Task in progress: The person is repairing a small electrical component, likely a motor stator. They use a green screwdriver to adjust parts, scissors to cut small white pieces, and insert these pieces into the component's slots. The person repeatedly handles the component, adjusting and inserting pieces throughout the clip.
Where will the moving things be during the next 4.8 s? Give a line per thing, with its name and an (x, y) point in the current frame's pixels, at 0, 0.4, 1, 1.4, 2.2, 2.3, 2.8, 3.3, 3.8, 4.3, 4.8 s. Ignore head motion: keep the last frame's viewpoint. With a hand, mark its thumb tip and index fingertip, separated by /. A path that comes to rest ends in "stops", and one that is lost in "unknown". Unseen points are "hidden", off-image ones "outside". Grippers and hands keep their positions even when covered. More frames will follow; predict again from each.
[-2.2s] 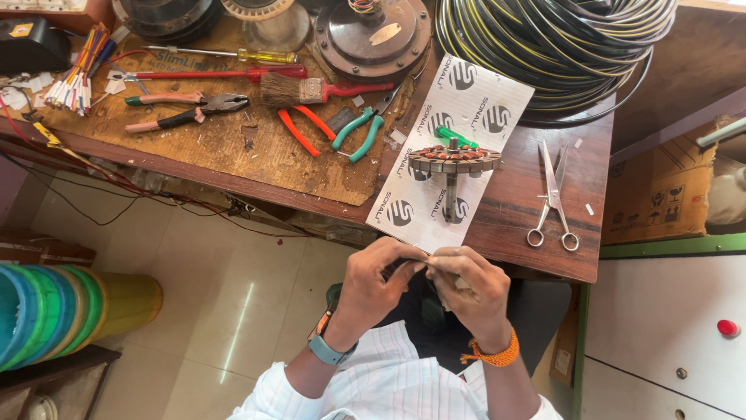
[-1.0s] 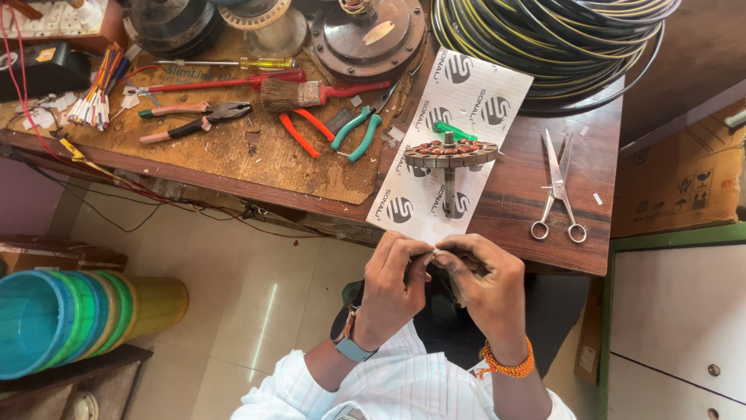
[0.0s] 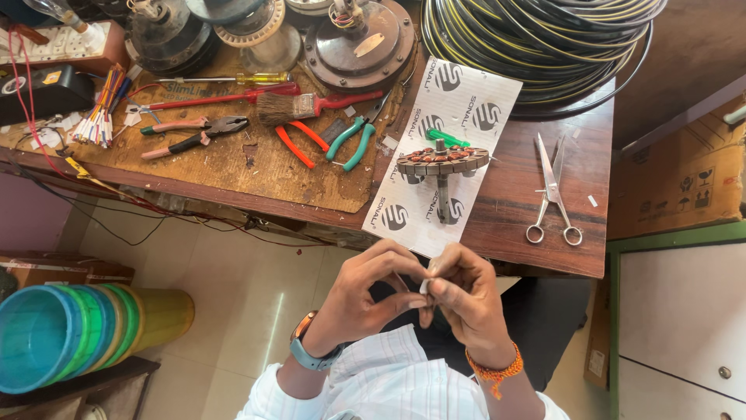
motor stator with copper windings and shaft: (443, 163) (443, 163) (443, 163) (444, 166) (436, 177) (436, 178) (434, 172) (433, 182) (436, 175) stops
small white insulation paper piece: (424, 286) (420, 295) (496, 271) (527, 294) (469, 175) (465, 180) (460, 176) (451, 190) (446, 180) (451, 178) (446, 174)
left hand: (422, 300)/(423, 273) (417, 302)/(411, 290) (450, 251)/(446, 197) (443, 180)/(455, 145) (449, 187)/(449, 144) (451, 191)/(446, 142) (444, 184)/(446, 157) (441, 189)/(445, 168) stops
right hand: (438, 282)/(436, 277) (433, 288)/(428, 289) (502, 275)/(498, 274) (531, 296)/(537, 290) (471, 176)/(482, 173) (471, 178)/(477, 178) (467, 179)/(471, 174) (461, 192)/(460, 188) (452, 177)/(455, 177) (459, 182)/(459, 179) (456, 177)/(454, 172)

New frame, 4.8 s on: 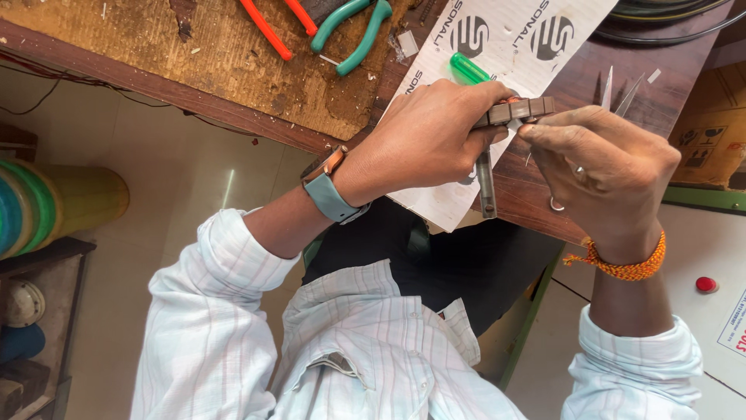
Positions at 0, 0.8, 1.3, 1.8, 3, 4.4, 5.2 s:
motor stator with copper windings and shaft: (501, 113) (511, 100) (507, 101) (525, 99) (534, 94) (509, 101) (480, 141)
left hand: (493, 132)/(510, 105) (505, 121)/(502, 107) (504, 119)/(492, 113) (500, 116)/(500, 104) (511, 115)/(498, 112) (503, 116)/(495, 106) (468, 150)/(516, 90)
right hand: (526, 131)/(530, 126) (528, 132)/(524, 115) (530, 129)/(530, 121) (546, 116)/(542, 113) (547, 111)/(548, 115) (537, 116)/(525, 111) (475, 150)/(517, 91)

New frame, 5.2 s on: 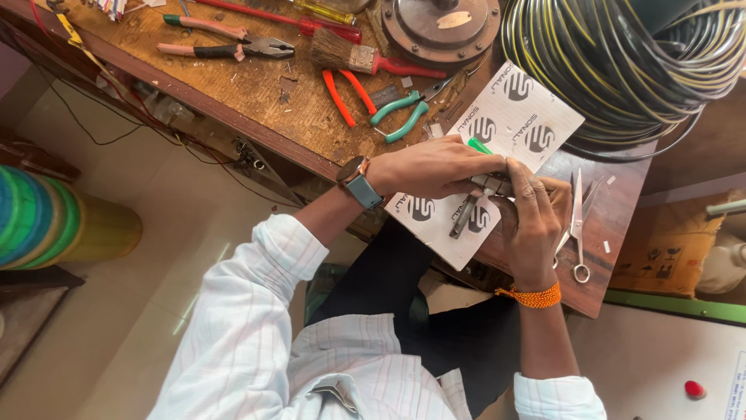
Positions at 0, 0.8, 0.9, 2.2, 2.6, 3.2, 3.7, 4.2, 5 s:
left hand: (478, 198)/(511, 160) (484, 202)/(490, 162) (484, 200)/(489, 160) (485, 199)/(481, 164) (484, 202)/(481, 170) (486, 187)/(485, 163) (490, 186)/(492, 155) (487, 185)/(481, 165) unknown
right hand: (486, 191)/(513, 156) (492, 197)/(514, 160) (491, 197)/(513, 160) (493, 196)/(512, 162) (484, 193)/(502, 170) (494, 183)/(507, 169) (504, 190)/(524, 157) (511, 198)/(518, 157) (583, 268)/(579, 255)

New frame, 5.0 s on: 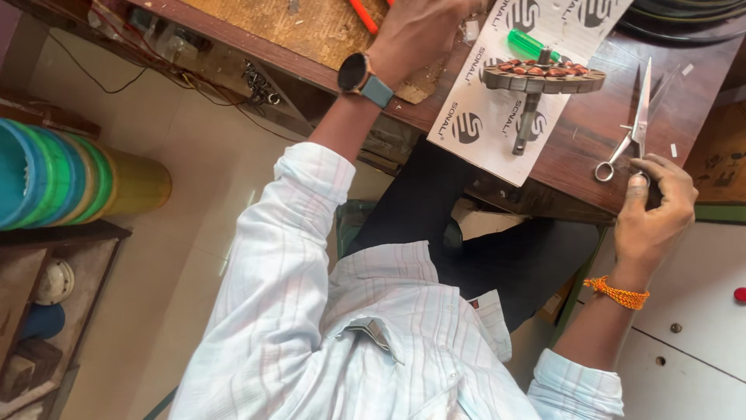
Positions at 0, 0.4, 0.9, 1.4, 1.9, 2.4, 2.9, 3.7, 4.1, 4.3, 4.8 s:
steel scissors: (638, 131) (640, 134) (633, 134) (633, 137) (636, 139) (644, 140) (656, 138) (656, 138) (656, 138) (656, 138) (641, 147)
small white insulation paper piece: (471, 29) (458, 57) (444, 89) (443, 90) (457, 146) (461, 172) (508, 234) (465, 245) hidden hidden hidden
right hand: (636, 185)/(634, 169) (629, 182)/(627, 173) (598, 179)/(602, 165) (594, 175)/(600, 163) (595, 176)/(602, 161) (596, 177)/(595, 157) (534, 240)/(518, 222) (460, 251)/(463, 246) (453, 242)/(463, 243) (473, 232)/(482, 234) (620, 183)/(642, 182)

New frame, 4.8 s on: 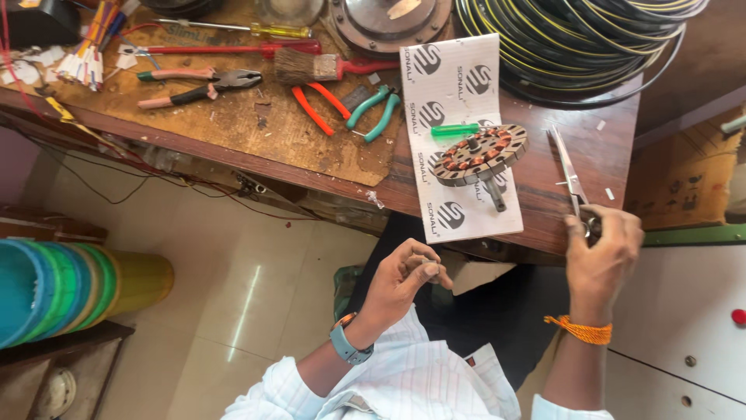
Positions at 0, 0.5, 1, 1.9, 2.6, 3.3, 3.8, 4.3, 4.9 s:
steel scissors: (575, 189) (577, 220) (578, 269) (496, 262) (564, 260) (554, 274) (547, 293) (555, 252) (465, 280)
small white insulation paper piece: hidden (422, 246) (499, 227) (487, 221) (466, 210) (479, 284) (480, 284) (477, 254) (459, 235)
left hand: (434, 265)/(435, 263) (421, 237)/(424, 235) (490, 224)/(496, 220) (485, 213)/(484, 210) (462, 207)/(470, 203) (487, 292)/(489, 264) (484, 290)/(485, 280) (478, 260)/(484, 242) (456, 229)/(455, 226)
right hand: (571, 220)/(588, 216) (577, 271)/(609, 242) (516, 300)/(515, 271) (488, 330)/(469, 294) (520, 310)/(503, 277) (494, 290)/(498, 275) (480, 290)/(494, 279) (487, 275)/(493, 245) (463, 348)/(438, 306)

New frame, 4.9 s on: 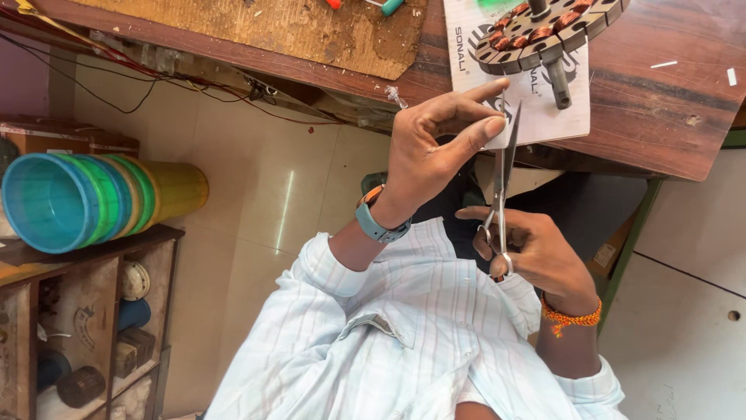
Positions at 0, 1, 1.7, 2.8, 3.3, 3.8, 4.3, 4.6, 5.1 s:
steel scissors: (500, 192) (494, 181) (656, 169) (510, 176) (503, 173) (587, 172) (725, 32) (707, 52) (707, 52)
small white insulation paper piece: (499, 134) (482, 128) (533, 158) (503, 111) (491, 113) (466, 97) (500, 160) (507, 156) (509, 168)
left hand: (495, 126)/(495, 122) (479, 117)/(480, 119) (527, 147)/(528, 149) (495, 105)/(501, 97) (485, 108)/(492, 100) (460, 94)/(465, 91) (488, 152)/(489, 150) (499, 163)/(499, 161) (501, 167)/(502, 161)
right hand: (489, 271)/(467, 219) (481, 257)/(473, 222) (543, 156)/(574, 146) (489, 254)/(477, 206) (491, 245)/(482, 208) (561, 225)/(558, 188) (667, 108)/(685, 78) (508, 168)/(516, 152) (512, 171)/(521, 164)

